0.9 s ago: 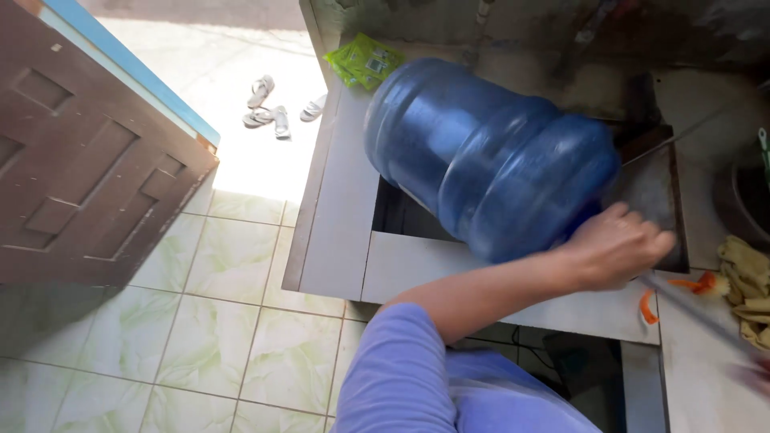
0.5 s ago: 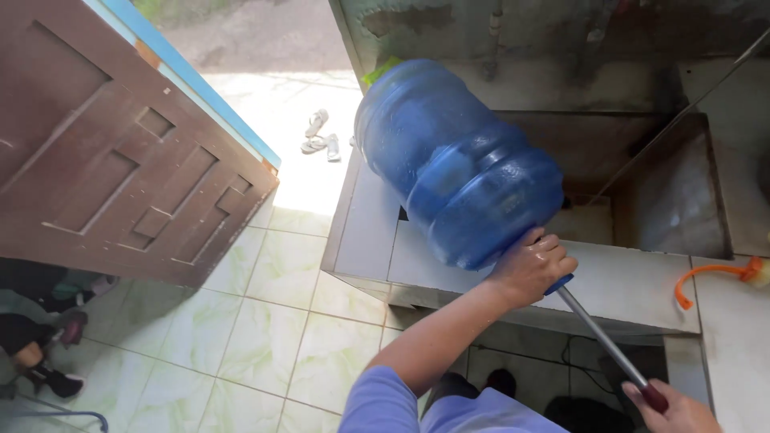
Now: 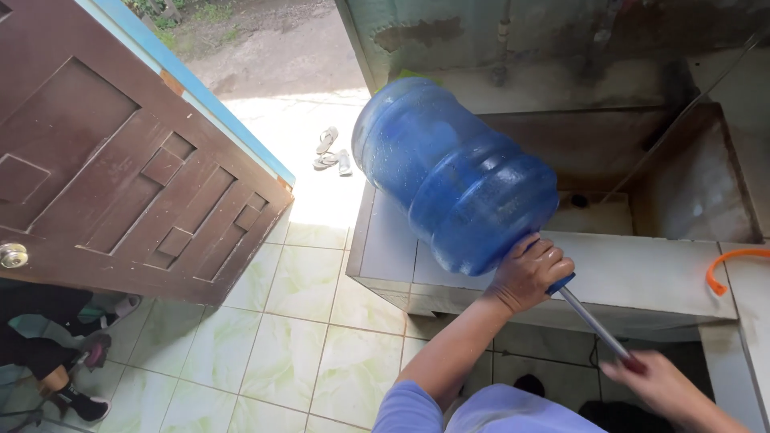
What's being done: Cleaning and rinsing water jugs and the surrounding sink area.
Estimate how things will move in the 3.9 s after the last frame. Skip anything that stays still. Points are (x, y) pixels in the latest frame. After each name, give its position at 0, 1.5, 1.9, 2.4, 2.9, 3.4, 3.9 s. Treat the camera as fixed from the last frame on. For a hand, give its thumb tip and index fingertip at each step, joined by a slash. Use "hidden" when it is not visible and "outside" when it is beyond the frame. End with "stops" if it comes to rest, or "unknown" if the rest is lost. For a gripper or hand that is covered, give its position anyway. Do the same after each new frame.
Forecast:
large blue water jug: (457, 178) (432, 162) (427, 160) (429, 163) (453, 149) (583, 166) (635, 196)
long metal-handled bottle brush: (590, 320) (534, 299) (569, 296) (575, 300) (583, 306) (727, 382) (745, 416)
left hand: (560, 273)/(566, 271) (525, 259)/(528, 261) (519, 248)/(526, 247) (519, 245)/(531, 242) (552, 234)/(567, 232) (667, 245)/(697, 235) (733, 242)/(745, 228)
right hand: (599, 367)/(629, 382) (528, 328)/(549, 343) (604, 356)/(613, 356) (602, 350)/(614, 359) (625, 365)/(627, 379) outside outside

